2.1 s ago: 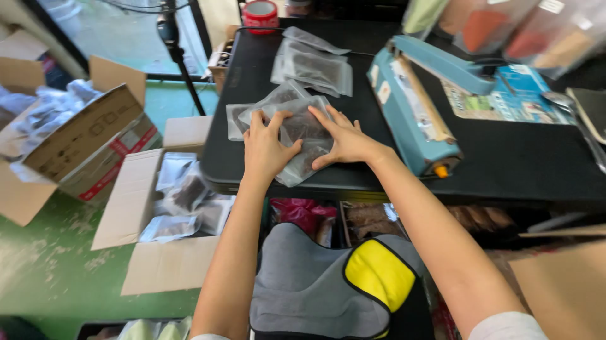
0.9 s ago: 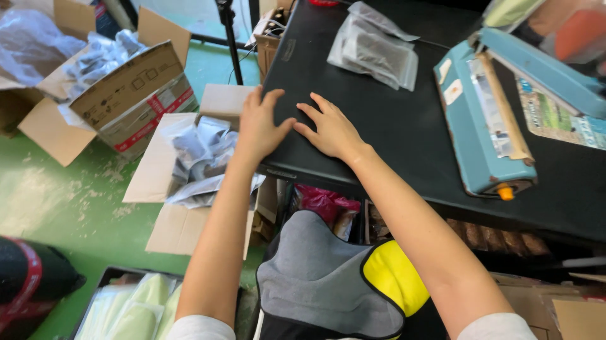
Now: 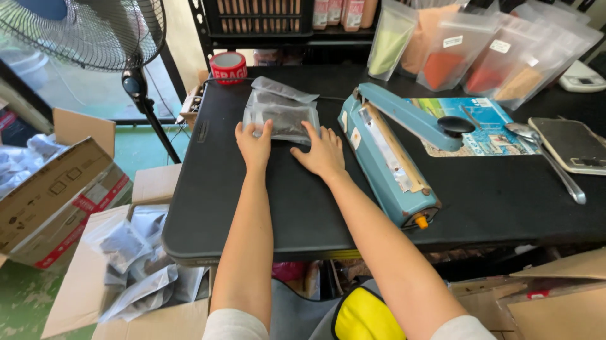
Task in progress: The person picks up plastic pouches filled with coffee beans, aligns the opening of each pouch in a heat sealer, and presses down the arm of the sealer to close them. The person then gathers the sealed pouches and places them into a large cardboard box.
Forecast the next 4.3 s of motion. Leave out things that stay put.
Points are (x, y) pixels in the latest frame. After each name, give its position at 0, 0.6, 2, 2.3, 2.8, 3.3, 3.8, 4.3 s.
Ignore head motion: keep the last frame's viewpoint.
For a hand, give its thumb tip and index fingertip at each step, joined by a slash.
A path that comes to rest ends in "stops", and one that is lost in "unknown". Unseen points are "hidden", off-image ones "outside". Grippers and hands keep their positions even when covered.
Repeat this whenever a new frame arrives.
frosted coffee bean pouch: (281, 125) (292, 135) (335, 145) (335, 145) (335, 146) (337, 147) (338, 148) (319, 174)
blue heat sealer with lever arm: (393, 146) (393, 146) (371, 144) (371, 143) (371, 144) (374, 143) (376, 145) (387, 149)
left hand: (273, 122)/(264, 132) (277, 137)/(271, 144) (315, 151)/(312, 144) (315, 150)/(312, 144) (316, 151)/(313, 145) (307, 144)/(304, 158) (307, 144)/(303, 160) (262, 137)/(245, 129)
right hand: (292, 150)/(303, 122) (323, 135)/(315, 115) (398, 142)/(383, 128) (400, 143)/(385, 128) (401, 145)/(382, 131) (400, 145)/(392, 157) (405, 141)/(396, 154) (427, 125)/(405, 136)

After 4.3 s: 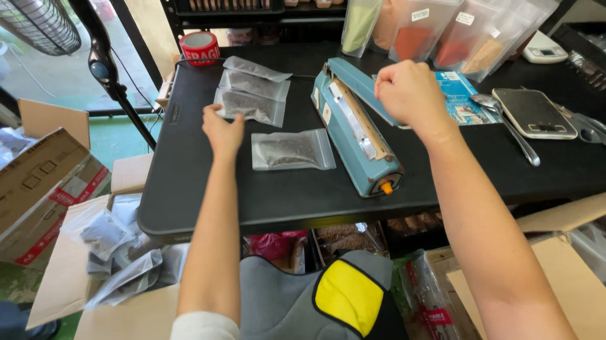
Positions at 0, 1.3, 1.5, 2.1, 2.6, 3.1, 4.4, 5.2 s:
frosted coffee bean pouch: (249, 107) (316, 121) (316, 120) (315, 120) (316, 120) (315, 121) (322, 165) (327, 183)
frosted coffee bean pouch: (255, 86) (255, 86) (255, 86) (255, 86) (255, 86) (255, 86) (255, 86) (282, 115)
blue heat sealer with lever arm: (360, 118) (349, 114) (347, 113) (345, 113) (346, 112) (345, 111) (375, 128) (375, 128)
left hand: (238, 116)/(219, 108) (290, 124)/(286, 134) (291, 122)/(287, 132) (291, 121)/(286, 132) (290, 121)/(286, 131) (290, 121)/(285, 131) (243, 107)/(228, 98) (263, 106)/(257, 100)
right hand: (397, 91)/(377, 103) (375, 106)/(379, 125) (375, 109)/(379, 128) (376, 112)/(379, 130) (374, 116)/(381, 134) (372, 116)/(379, 136) (266, 162)/(270, 141) (272, 183)/(274, 160)

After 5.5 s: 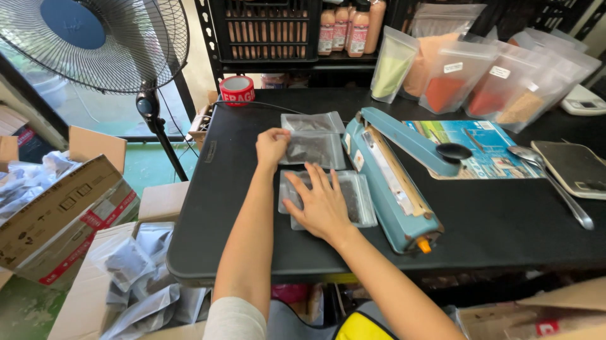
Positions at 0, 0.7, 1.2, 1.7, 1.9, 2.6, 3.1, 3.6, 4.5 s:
frosted coffee bean pouch: (339, 199) (321, 177) stops
frosted coffee bean pouch: (312, 149) (335, 145) (331, 145) (329, 145) (330, 146) (331, 142) (334, 139) (316, 150) (312, 181)
blue heat sealer with lever arm: (394, 170) (369, 140) (361, 140) (359, 140) (359, 141) (362, 138) (365, 136) (368, 142) (368, 142)
left hand: (287, 138)/(288, 133) (298, 138)/(307, 133) (299, 140)/(304, 134) (299, 138)/(304, 133) (299, 139)/(304, 134) (300, 134)/(304, 131) (300, 134)/(305, 131) (283, 136)/(282, 137) (279, 117)/(279, 118)
right hand: (286, 201)/(288, 174) (393, 109)/(393, 126) (387, 139)/(375, 132) (387, 141)/(374, 134) (387, 142)/(374, 134) (387, 142)/(378, 151) (387, 140)/(380, 150) (386, 111)/(383, 111) (292, 201)/(287, 186)

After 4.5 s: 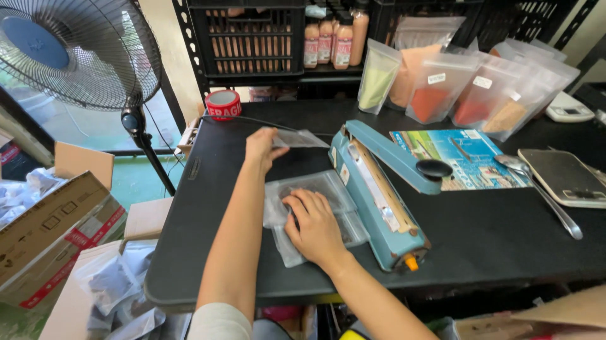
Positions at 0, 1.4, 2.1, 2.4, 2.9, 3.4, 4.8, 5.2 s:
frosted coffee bean pouch: (308, 215) (308, 215) (308, 215) (308, 215) (308, 215) (308, 215) (241, 192) (166, 211)
frosted coffee bean pouch: (320, 238) (320, 238) (320, 238) (320, 238) (320, 238) (320, 238) (250, 205) (169, 228)
frosted coffee bean pouch: (309, 195) (300, 185) (300, 185) (300, 185) (300, 185) (300, 185) (239, 182) (161, 204)
frosted coffee bean pouch: (297, 139) (327, 166) (328, 166) (328, 165) (328, 164) (322, 169) (247, 184) (165, 208)
blue heat sealer with lever arm: (381, 186) (358, 169) (358, 168) (358, 168) (357, 168) (358, 166) (350, 177) (350, 177)
left hand: (275, 129)/(275, 130) (304, 162)/(298, 168) (304, 163)/(298, 169) (304, 163)/(299, 169) (304, 160)/(301, 171) (299, 171)/(290, 182) (229, 192)/(231, 202) (142, 225)/(129, 226)
right hand: (289, 215)/(284, 200) (386, 165)/(375, 157) (386, 168)/(375, 158) (386, 167)/(376, 157) (386, 170)/(377, 177) (387, 169)/(383, 181) (251, 220)/(250, 170) (154, 248)/(162, 192)

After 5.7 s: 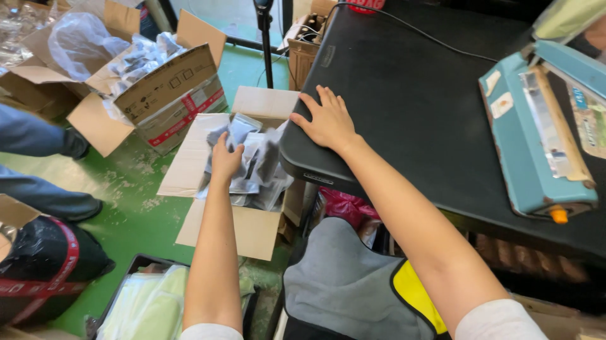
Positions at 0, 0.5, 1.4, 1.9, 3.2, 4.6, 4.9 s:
left hand: (241, 145)/(226, 135) (267, 184)/(256, 172) (310, 130)/(311, 128) (247, 188)/(222, 176) (317, 204)/(307, 184) (397, 147)/(391, 114) (426, 136)/(426, 105)
right hand: (291, 114)/(300, 96) (311, 143)/(313, 125) (320, 155)/(317, 132) (268, 216)/(256, 188) (317, 173)/(315, 161) (380, 125)/(378, 106) (417, 104)/(414, 97)

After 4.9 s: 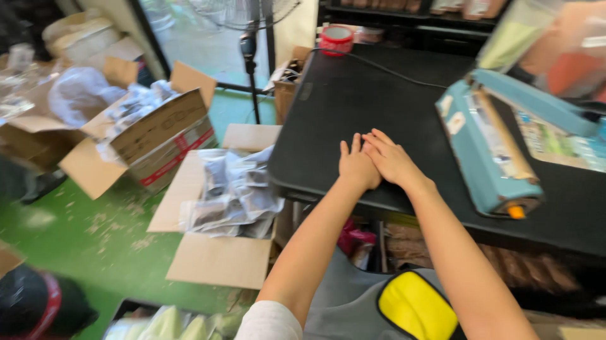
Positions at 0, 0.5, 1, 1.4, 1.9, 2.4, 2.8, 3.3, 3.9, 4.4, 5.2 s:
left hand: (379, 171)/(377, 143) (377, 162)/(380, 132) (383, 148)/(376, 147) (386, 148)/(376, 147) (386, 148)/(375, 148) (385, 142)/(376, 150) (384, 145)/(376, 150) stops
right hand: (365, 144)/(365, 137) (369, 136)/(365, 129) (374, 117)/(361, 125) (374, 116)/(363, 125) (379, 117)/(363, 123) (379, 115)/(367, 126) (379, 116)/(368, 131) (379, 117)/(368, 132) (378, 118)/(366, 124) stops

